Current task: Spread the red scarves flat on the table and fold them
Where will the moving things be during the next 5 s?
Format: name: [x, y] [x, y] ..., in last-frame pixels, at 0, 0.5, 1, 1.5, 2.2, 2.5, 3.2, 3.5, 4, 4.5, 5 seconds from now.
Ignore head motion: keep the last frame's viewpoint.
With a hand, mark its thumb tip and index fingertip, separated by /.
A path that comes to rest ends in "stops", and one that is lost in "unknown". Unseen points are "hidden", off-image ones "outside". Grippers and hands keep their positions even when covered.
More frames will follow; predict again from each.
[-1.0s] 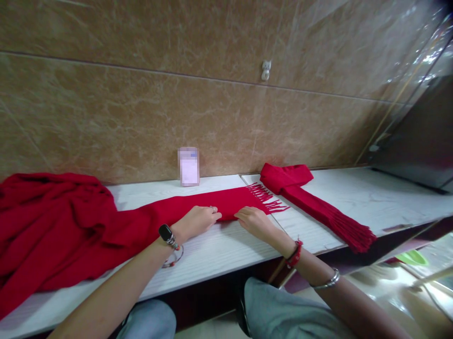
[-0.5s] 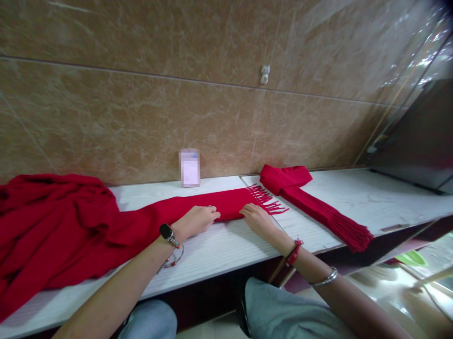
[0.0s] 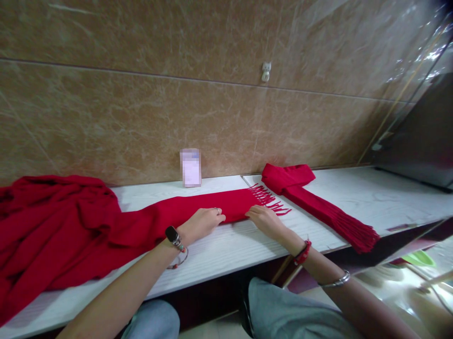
left hand: [218, 221]/[221, 224] [213, 222]/[226, 224] [218, 225]/[223, 224] [222, 225]/[223, 224] [222, 227]/[225, 227] [222, 229]/[227, 228] [228, 223]/[230, 221] [225, 226]/[223, 211] unknown
right hand: [249, 216]/[248, 220] [259, 215]/[255, 219] [267, 214]/[265, 220] [254, 222]/[254, 225] [249, 224]/[246, 224] [245, 224]/[247, 228] [241, 224]/[234, 213] [239, 225]/[233, 213] [229, 214]/[223, 206] [215, 205]/[212, 195] [257, 201]/[253, 200]

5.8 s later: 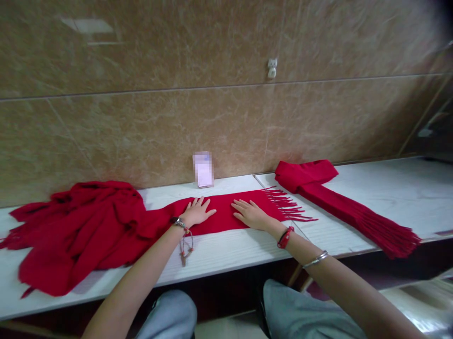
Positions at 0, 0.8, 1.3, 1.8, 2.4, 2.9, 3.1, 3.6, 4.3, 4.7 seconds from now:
red fringed scarf: [164, 218] [160, 230] [158, 216] [160, 229] [175, 221] [177, 217] [176, 215] [176, 219] [162, 218] [156, 221]
left hand: [215, 211]/[209, 200] [110, 246]/[104, 220] [19, 206]/[30, 197] [69, 229]/[76, 211] [155, 238]/[176, 227] [158, 233]/[179, 228] [152, 237]/[180, 228] [166, 237]/[178, 228] [193, 217]/[192, 206] [193, 220]/[192, 209]
right hand: [234, 215]/[229, 206] [201, 232]/[194, 223] [202, 231]/[196, 221] [202, 230]/[197, 219] [201, 213]/[198, 201] [195, 216]/[192, 206] [196, 213]/[194, 202] [202, 232]/[196, 220] [200, 225]/[199, 210] [217, 226]/[214, 211]

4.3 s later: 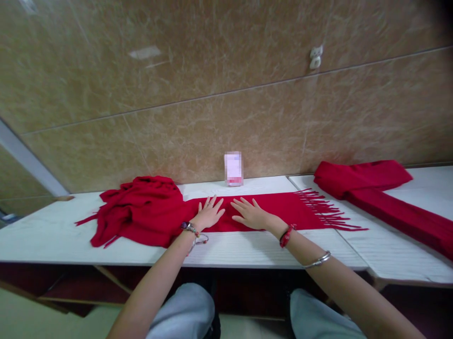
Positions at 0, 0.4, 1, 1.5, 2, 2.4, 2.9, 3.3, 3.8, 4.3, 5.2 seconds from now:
red fringed scarf: [198, 208] [193, 210] [191, 209] [190, 210] [191, 210] [196, 211] [198, 211] [205, 211] [201, 214] [200, 214] [207, 212]
left hand: [225, 210]/[223, 200] [224, 213]/[223, 203] [221, 205]/[220, 195] [218, 205]/[216, 198] [217, 205]/[216, 198] [239, 210]/[236, 200] [232, 219]/[234, 208] [256, 228]/[260, 219] [259, 224]/[262, 223] [256, 223]/[259, 225] [257, 238]/[271, 232]
right hand: [231, 219]/[230, 205] [247, 221]/[244, 207] [249, 197]/[250, 187] [235, 204]/[233, 198] [288, 202]/[283, 199] [251, 213]/[250, 200] [304, 222]/[294, 219] [286, 217]/[274, 206] [284, 225]/[278, 225] [281, 224]/[281, 226] [294, 232]/[279, 232]

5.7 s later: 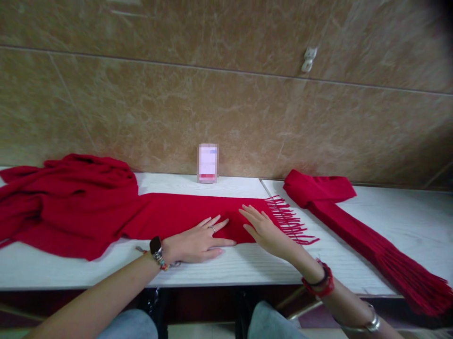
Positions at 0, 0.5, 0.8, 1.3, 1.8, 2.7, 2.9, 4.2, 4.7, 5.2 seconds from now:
red fringed scarf: [163, 215] [160, 215] [163, 216] [157, 212] [153, 210] [145, 212] [144, 215] [179, 215] [188, 208] [167, 201]
left hand: [222, 252]/[235, 244] [219, 238]/[225, 222] [219, 238]/[226, 221] unknown
right hand: [244, 227]/[236, 212] [250, 237]/[242, 222] [275, 233]/[271, 217] [230, 209]/[236, 193] [217, 211]/[216, 204] [206, 222]/[207, 204] [206, 230]/[203, 216] [209, 237]/[208, 240] [220, 227]/[214, 223] [280, 215]/[267, 197]

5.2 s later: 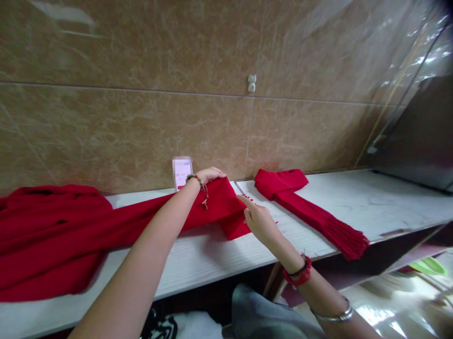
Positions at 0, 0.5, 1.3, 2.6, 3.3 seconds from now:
red fringed scarf: [145, 219] [160, 224] [146, 230] [144, 225] [143, 229]
left hand: [225, 178]/[226, 180] [235, 196]/[233, 198] [196, 227]/[209, 223] [198, 218]/[208, 215] [190, 235]/[212, 221]
right hand: [248, 210]/[237, 197] [257, 224]/[248, 216] [252, 227]/[240, 221] [246, 224]/[239, 222] [248, 230]/[236, 223]

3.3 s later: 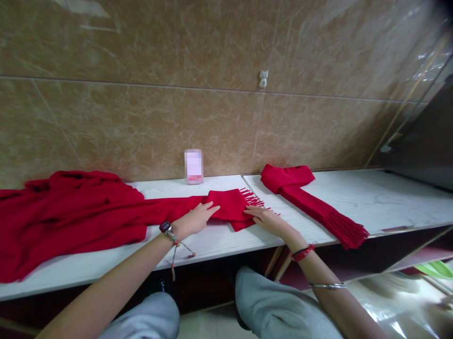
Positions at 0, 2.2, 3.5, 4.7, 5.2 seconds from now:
red fringed scarf: [161, 210] [170, 220] [159, 216] [161, 204] [157, 206]
right hand: [254, 217]/[242, 211] [200, 221]/[194, 212] [153, 245]/[148, 232] [209, 222]/[204, 221] [205, 222]/[206, 223]

